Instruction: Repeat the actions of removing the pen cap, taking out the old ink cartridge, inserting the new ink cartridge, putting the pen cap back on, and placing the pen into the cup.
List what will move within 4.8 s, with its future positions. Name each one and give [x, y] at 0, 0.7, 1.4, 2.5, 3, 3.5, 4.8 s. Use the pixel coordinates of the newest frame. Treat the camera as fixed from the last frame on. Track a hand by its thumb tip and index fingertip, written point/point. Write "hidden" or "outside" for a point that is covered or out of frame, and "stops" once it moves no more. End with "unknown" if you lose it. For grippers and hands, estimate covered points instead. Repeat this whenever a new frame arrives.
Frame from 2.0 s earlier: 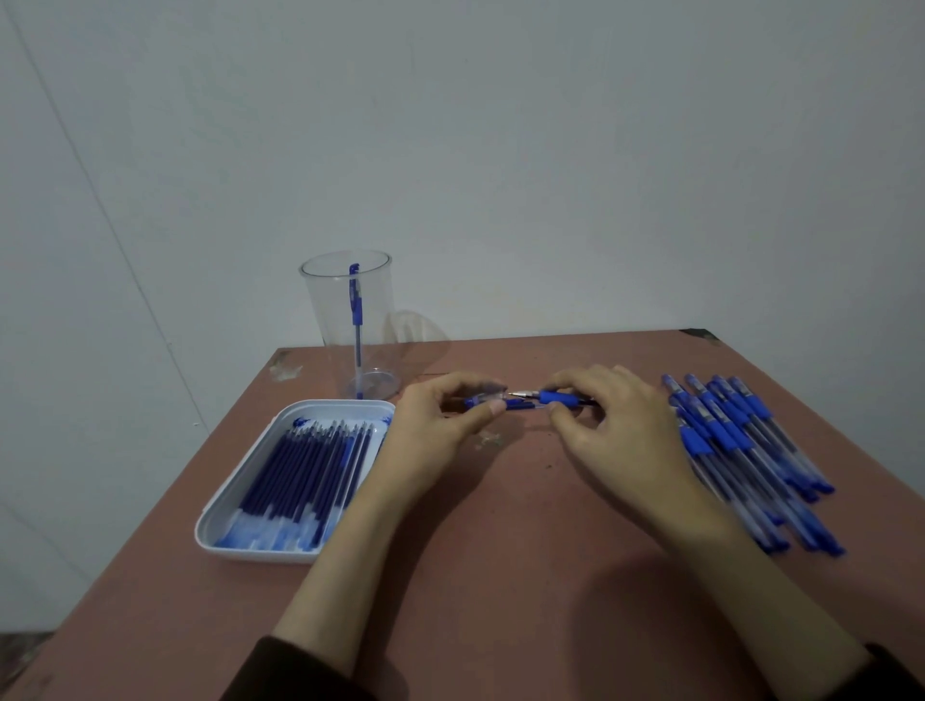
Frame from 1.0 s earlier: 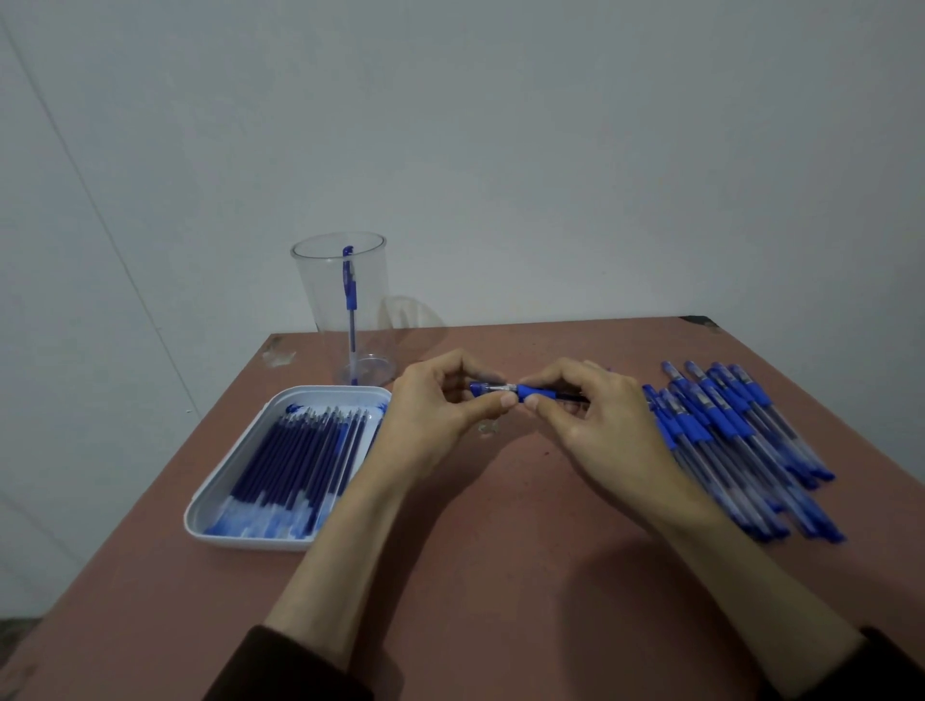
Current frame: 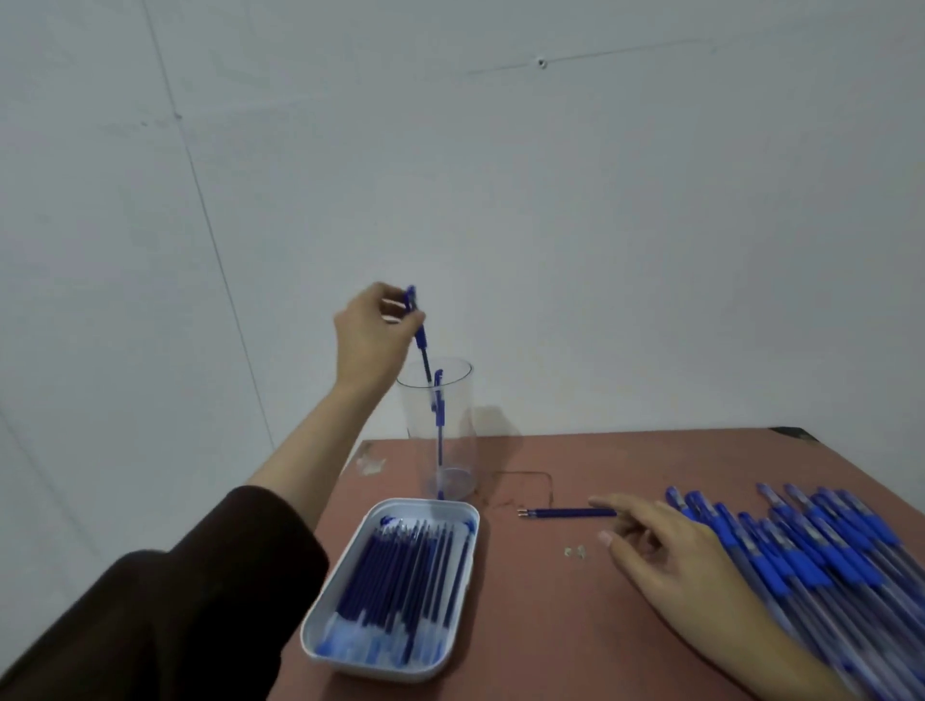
blue gel pen: [425, 358] [440, 432] stops
clear and blue pen cap: [412, 304] [440, 388] stops
blue gel pen: [889, 542] [889, 542] outside [649, 553] [663, 559] [661, 555] [683, 524]
clear and blue pen cap: [853, 502] [853, 502] hidden [585, 535] [615, 528] [617, 528] [656, 643]
left hand: [419, 310]/[411, 300] [447, 368]/[442, 365] [621, 539]/[637, 530] [537, 500]/[551, 474] [595, 519]/[607, 505] [599, 523]/[611, 507] [652, 594]/[646, 571]
right hand: [599, 539]/[583, 506] [598, 539]/[582, 514] [894, 499]/[888, 503] [604, 537]/[589, 525] [600, 531]/[595, 512] [611, 534]/[614, 529] [644, 501]/[633, 487]

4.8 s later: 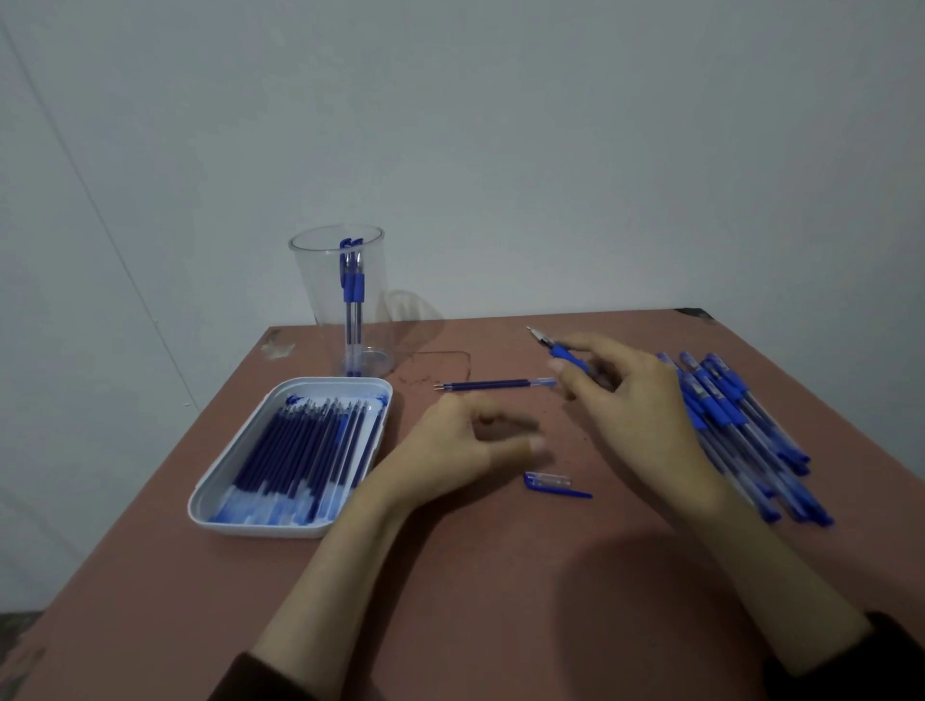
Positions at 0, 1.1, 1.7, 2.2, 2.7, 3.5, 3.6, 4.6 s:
blue gel pen: [587, 370] [557, 388] [593, 375] [580, 390] [587, 391] [601, 382] [602, 379] [581, 391]
small metal pen tip cone: [538, 335] [510, 358] [521, 448] [514, 438] stops
blue ink cartridge: hidden hidden [550, 340] [528, 363] [506, 364] [492, 350] [500, 356] [494, 373]
left hand: [553, 442]/[550, 425] [507, 365]/[500, 329] [529, 453]/[540, 431] [521, 427]/[519, 397] [480, 366]/[483, 361] [455, 354]/[463, 352] [466, 363]/[474, 360] [359, 419]/[350, 425]
right hand: [553, 360]/[544, 347] [520, 379]/[517, 374] [556, 364]/[559, 363] [541, 383]/[542, 376] [551, 389]/[543, 374] [572, 377]/[564, 364] [573, 375]/[565, 362] [557, 395]/[549, 379]

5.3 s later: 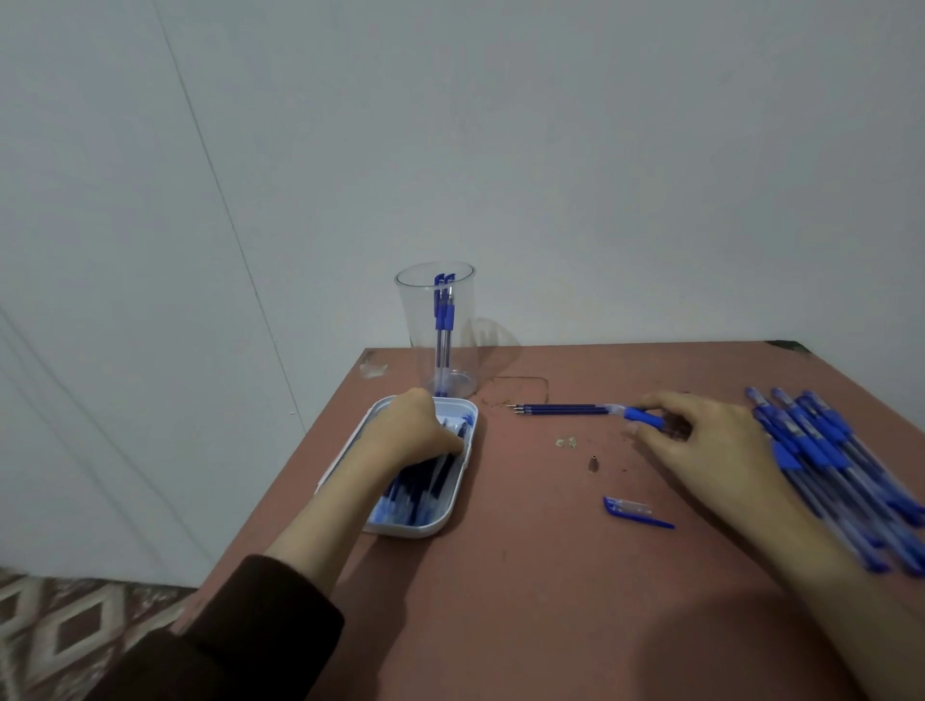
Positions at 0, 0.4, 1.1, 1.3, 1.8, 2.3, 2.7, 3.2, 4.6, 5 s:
blue gel pen: [661, 423] [661, 418] [659, 425] [653, 425] [690, 413] [663, 416] [650, 425] [627, 413] [636, 422] [668, 406]
small metal pen tip cone: [594, 464] [594, 464] [594, 464] [594, 464] [597, 462] [569, 394] [596, 405] [602, 389] [592, 380] [634, 355]
blue ink cartridge: [441, 465] [498, 347] [537, 372] [556, 379] [659, 343] [612, 387] hidden hidden hidden hidden
left hand: [451, 444]/[425, 442] [478, 320]/[481, 330] [529, 362]/[518, 354] [560, 371]/[552, 365] [615, 469]/[615, 456] [567, 386]/[564, 369] [591, 396]/[586, 375] [603, 385]/[576, 340] [602, 384]/[615, 381] [642, 516]/[645, 489]
right hand: [633, 425]/[628, 409] [629, 414]/[624, 402] [627, 418]/[613, 398] [617, 418]/[609, 398] [664, 372]/[640, 360] [627, 407]/[615, 394] [613, 417]/[604, 397] [609, 406]/[607, 405] [611, 401]/[602, 408] [648, 378]/[642, 381]

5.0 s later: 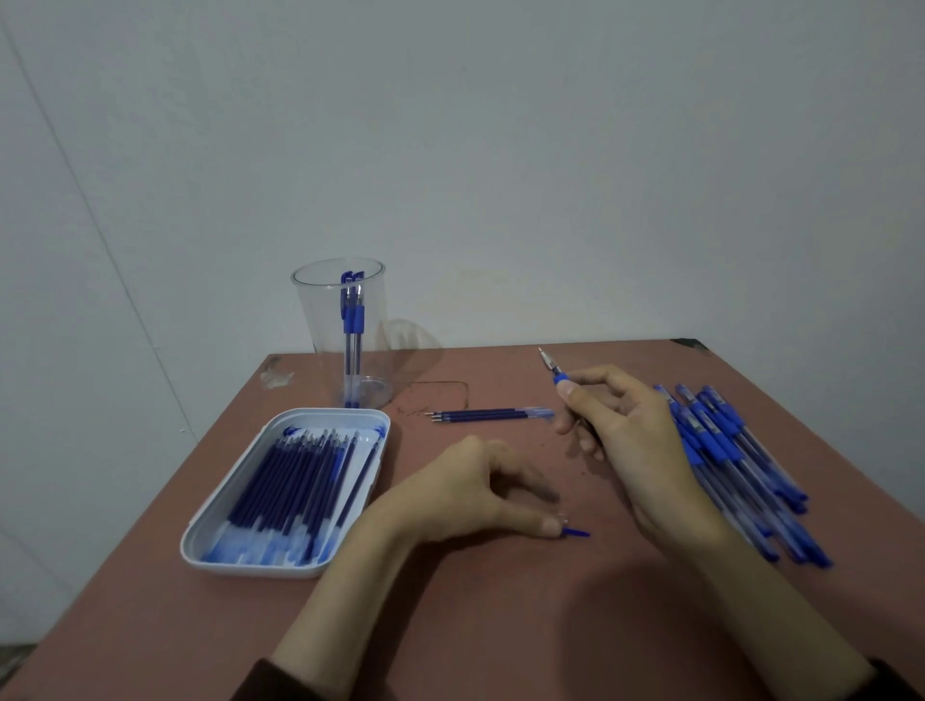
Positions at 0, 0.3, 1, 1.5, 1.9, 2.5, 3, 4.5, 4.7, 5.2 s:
blue gel pen: [581, 411] [584, 408] [559, 425] [556, 431] [459, 362] [330, 290] [334, 340] stops
clear and blue pen cap: [564, 529] [504, 419] [498, 424] [497, 423] [401, 323] [321, 226] hidden [340, 289] stops
small metal pen tip cone: [548, 358] [530, 386] hidden hidden hidden hidden hidden hidden hidden hidden
blue gel pen: [754, 445] [754, 445] [754, 445] [754, 445] [754, 445] [754, 445] [754, 445] [770, 405] [659, 368] [560, 440]
clear and blue pen cap: [713, 396] [713, 396] [713, 396] [713, 396] [713, 396] [713, 396] [713, 396] [730, 360] [603, 328] [507, 426]
left hand: [557, 527]/[561, 497] [501, 430]/[500, 417] [511, 435]/[512, 415] [509, 430]/[511, 409] [413, 323]/[417, 307] [322, 224]/[319, 200] [326, 272]/[328, 264] [490, 420]/[502, 411] [474, 408]/[488, 395] [457, 390]/[470, 378]
right hand: [561, 382]/[556, 385] [551, 403]/[544, 390] [540, 425]/[523, 416] [531, 426]/[518, 422] [522, 422]/[512, 381] [515, 435]/[502, 401] [516, 436]/[501, 406] [749, 388]/[764, 406] [648, 370]/[632, 344] [513, 433]/[508, 418]

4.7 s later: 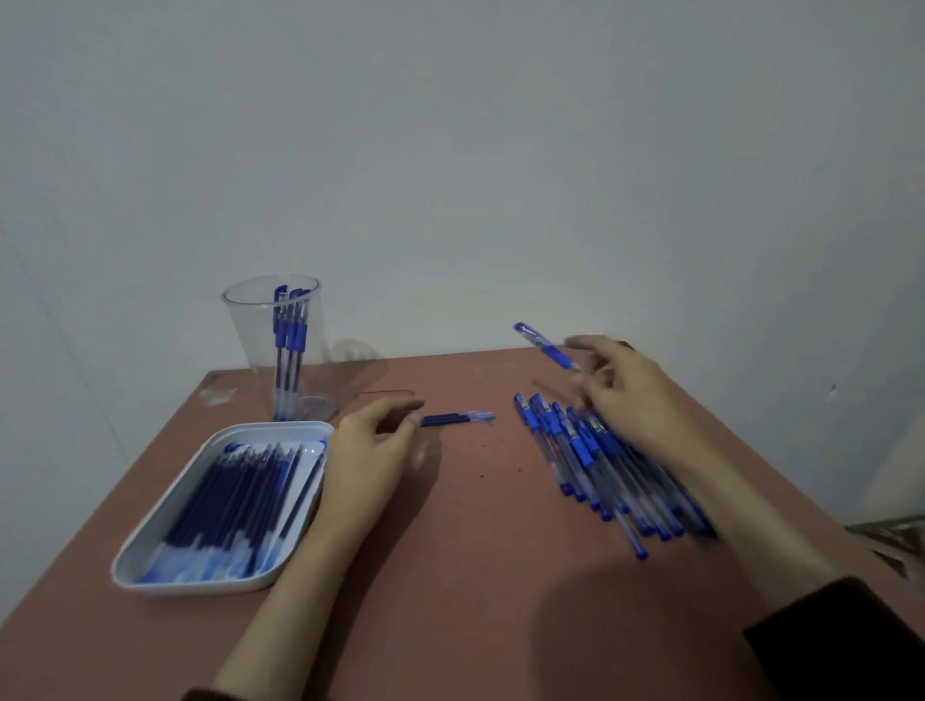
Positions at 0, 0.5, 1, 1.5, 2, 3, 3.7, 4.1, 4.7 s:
blue gel pen: [575, 369] [489, 439] [492, 437] [531, 412] [483, 412] [473, 414] [508, 410] [505, 413] [505, 418]
clear and blue pen cap: [530, 334] [446, 429] [450, 424] [491, 506] stops
small metal pen tip cone: hidden hidden hidden [501, 383] [460, 382] [448, 388] [462, 462] [463, 476] [462, 480]
blue ink cartridge: hidden hidden hidden hidden hidden hidden [473, 383] [469, 387] [450, 418]
left hand: [415, 414]/[429, 401] [398, 397]/[409, 385] [449, 421]/[451, 404] [481, 490]/[485, 482] [401, 378]/[459, 390] [441, 402]/[438, 370] [475, 462]/[474, 450] [467, 492]/[474, 458] [437, 422]/[444, 403]
right hand: [572, 371]/[558, 348] [451, 435]/[448, 421] [452, 431]/[444, 410] [514, 403]/[513, 385] [474, 399]/[461, 395] [459, 405]/[451, 402] [484, 400]/[485, 385] [479, 404]/[482, 389] [484, 421]/[475, 408]

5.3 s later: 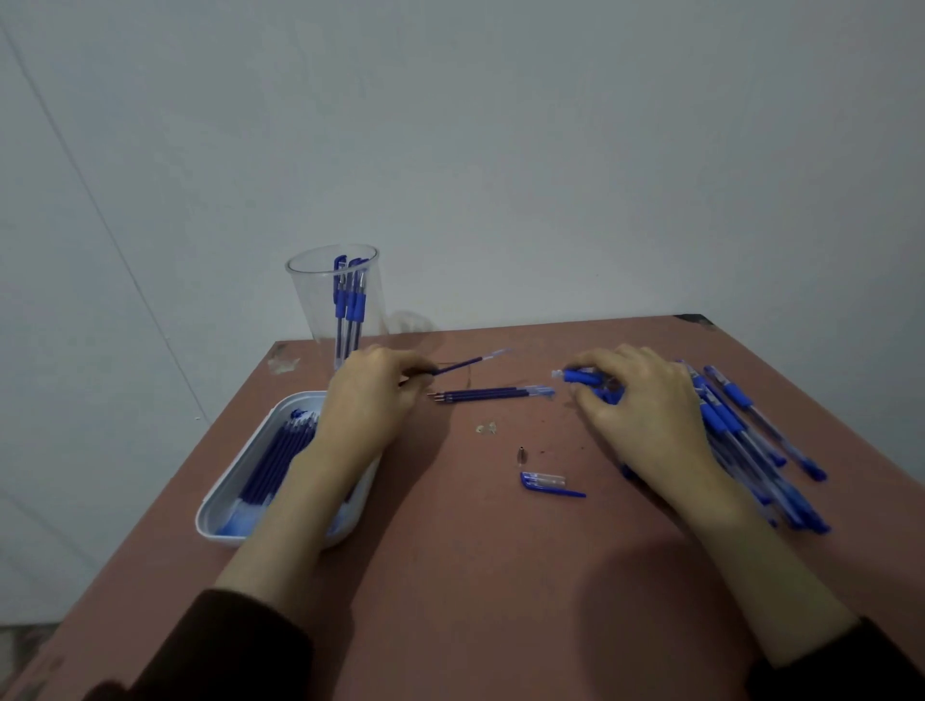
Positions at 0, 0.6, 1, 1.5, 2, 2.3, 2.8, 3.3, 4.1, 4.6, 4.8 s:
blue gel pen: [604, 383] [591, 390] [576, 400] [575, 403] [574, 404] [575, 402] [569, 406] [571, 407] [596, 401] [577, 391] [576, 398]
small metal pen tip cone: [522, 455] [522, 455] [522, 455] [522, 455] [522, 455] [522, 455] [522, 455] [522, 455] [522, 455] [494, 373] [497, 371]
blue ink cartridge: [455, 366] [494, 387] [480, 388] [480, 388] [480, 388] [480, 388] [480, 388] [480, 388] [480, 388] hidden hidden
blue ink cartridge: [373, 448] [373, 448] [373, 448] [373, 448] [362, 456] [358, 383] [438, 359] [448, 369] [557, 329] [528, 368] [523, 376]
left hand: [426, 371]/[434, 362] [452, 383]/[466, 384] [403, 360]/[414, 361] [353, 446]/[323, 449] [363, 439]/[339, 452] [357, 391]/[338, 419] [424, 345]/[419, 328] [435, 359]/[427, 349] [529, 426]/[537, 407] [502, 379]/[506, 368] [503, 378]/[507, 364]
right hand: [581, 383]/[566, 369] [564, 391]/[556, 378] [552, 408]/[542, 394] [555, 414]/[543, 397] [551, 411]/[543, 396] [550, 407]/[542, 394] [537, 403]/[529, 388] [542, 406]/[529, 392] [567, 356]/[555, 344] [545, 385]/[533, 372] [542, 392]/[531, 377]

